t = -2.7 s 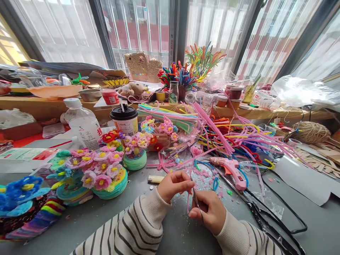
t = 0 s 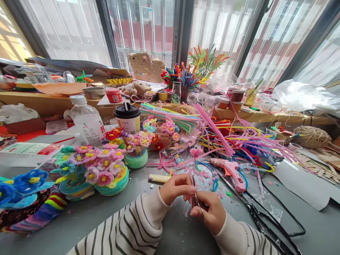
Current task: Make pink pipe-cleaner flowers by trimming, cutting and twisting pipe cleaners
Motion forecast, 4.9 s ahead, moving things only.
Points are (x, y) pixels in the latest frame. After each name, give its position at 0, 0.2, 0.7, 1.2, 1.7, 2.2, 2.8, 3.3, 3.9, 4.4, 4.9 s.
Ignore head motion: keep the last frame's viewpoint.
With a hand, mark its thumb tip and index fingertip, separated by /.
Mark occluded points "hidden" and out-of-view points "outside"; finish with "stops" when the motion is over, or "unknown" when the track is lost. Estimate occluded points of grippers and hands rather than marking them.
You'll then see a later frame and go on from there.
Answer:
pink pipe-cleaner flower with stem: (192, 177) (192, 177) (195, 183) (194, 184) (192, 185) (194, 186) (195, 188) (192, 185) stops
left hand: (197, 190)/(188, 193) (197, 188)/(189, 192) (201, 193)/(190, 195) (197, 185)/(191, 193) (198, 187)/(189, 193) (199, 189)/(191, 195) (200, 191)/(192, 199) (198, 184)/(190, 195) (196, 182)/(191, 193) unknown
right hand: (193, 212)/(195, 214) (192, 208)/(196, 213) (196, 209)/(197, 215) (196, 210)/(198, 214) (194, 212)/(196, 214) (198, 212)/(197, 214) (197, 207)/(194, 211) (192, 207)/(197, 211) (191, 205)/(197, 210) (187, 203)/(200, 209) (194, 209)/(197, 213)

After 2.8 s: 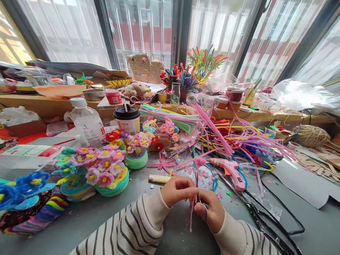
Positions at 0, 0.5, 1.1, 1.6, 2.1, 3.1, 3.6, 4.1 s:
left hand: (200, 190)/(192, 198) (198, 184)/(190, 194) (196, 181)/(191, 193) unknown
right hand: (197, 206)/(194, 211) (192, 206)/(198, 210) (191, 204)/(197, 210) (187, 202)/(200, 209) (194, 208)/(198, 212) (193, 208)/(198, 212) (198, 210)/(201, 217) (198, 208)/(199, 216)

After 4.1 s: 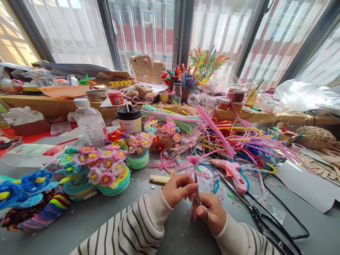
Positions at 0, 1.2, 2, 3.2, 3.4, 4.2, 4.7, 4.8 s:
left hand: (199, 186)/(192, 191) (200, 186)/(193, 193) (201, 188)/(193, 194) (200, 185)/(195, 197) (201, 189)/(195, 196) (202, 192)/(194, 195) (199, 185)/(192, 188) (200, 185)/(192, 188)
right hand: (199, 209)/(200, 217) (195, 203)/(202, 211) (194, 201)/(203, 211) (195, 201)/(191, 210) (195, 200)/(192, 209) (195, 200)/(196, 210) (199, 205)/(196, 213) (198, 207)/(196, 214)

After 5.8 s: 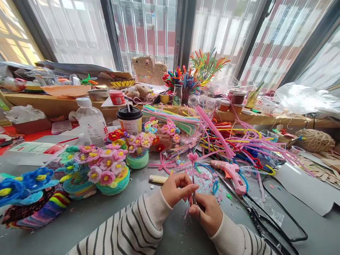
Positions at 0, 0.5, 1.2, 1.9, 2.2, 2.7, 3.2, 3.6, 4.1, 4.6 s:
small metal scissors: (194, 196) (195, 197) (196, 197) (197, 200) (198, 200) (200, 195) (196, 194) (196, 194) (198, 190) (198, 189)
left hand: (199, 187)/(189, 189) (200, 190)/(190, 191) (200, 192)/(191, 193) (203, 198)/(191, 196) (202, 195)/(191, 196) (201, 194)/(191, 196) (199, 190)/(189, 192) (200, 190)/(190, 194) (198, 185)/(190, 192) (193, 178)/(190, 189)
right hand: (190, 208)/(195, 215) (191, 210)/(196, 216) (192, 210)/(195, 216) (193, 214)/(191, 215) (193, 215)/(192, 215) (197, 209)/(192, 214) (190, 205)/(203, 212) (192, 204)/(194, 212) (191, 199)/(199, 213) (193, 199)/(198, 213)

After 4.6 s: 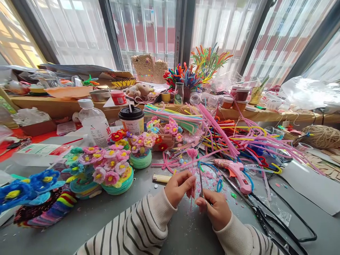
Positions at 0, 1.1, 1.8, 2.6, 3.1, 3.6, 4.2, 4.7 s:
small metal scissors: (202, 188) (198, 189) (203, 188) (192, 205) (193, 201) (194, 202) (193, 203) (195, 200)
pink pipe-cleaner flower with stem: (192, 176) (183, 165) (184, 167) (183, 169) (177, 164) (182, 167) stops
left hand: (197, 177)/(194, 189) (187, 168)/(189, 174) (187, 168)/(190, 174) (184, 165)/(187, 173) (180, 162)/(182, 169) (182, 164)/(184, 176) (183, 166)/(188, 172) (181, 164)/(185, 174)
right hand: (197, 198)/(202, 212) (192, 195)/(202, 212) (192, 196)/(191, 206) (191, 226)/(192, 226) (185, 211)/(205, 216) (201, 219)/(192, 228) (190, 222)/(200, 226) (196, 219)/(196, 227)

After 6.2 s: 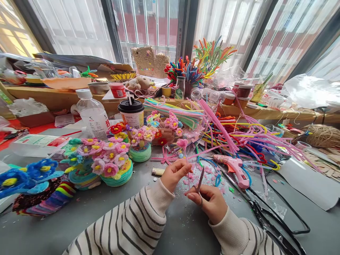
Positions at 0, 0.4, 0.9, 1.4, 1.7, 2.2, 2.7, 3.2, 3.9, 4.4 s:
small metal scissors: (200, 183) (202, 182) (193, 191) (189, 200) (191, 194) (198, 187) (205, 180) (203, 177) stops
pink pipe-cleaner flower with stem: (186, 164) (181, 162) (182, 167) (182, 167) (178, 161) (178, 167) (183, 166) (185, 169) (185, 167) (186, 164)
left hand: (190, 166)/(191, 174) (183, 159)/(187, 159) (182, 161)/(186, 162) (182, 160)/(185, 162) (177, 156)/(181, 157) (179, 156)/(183, 160) (187, 162)/(190, 159) (188, 164)/(190, 161) (184, 160)/(185, 159) (186, 165)/(186, 156)
right hand: (188, 195)/(188, 200) (190, 192)/(187, 201) (196, 209)/(187, 217) (180, 223)/(195, 221) (183, 206)/(199, 213) (201, 195)/(200, 222) (205, 184)/(200, 200) (196, 182)/(193, 193) (196, 184)/(195, 195) (196, 183)/(193, 192)

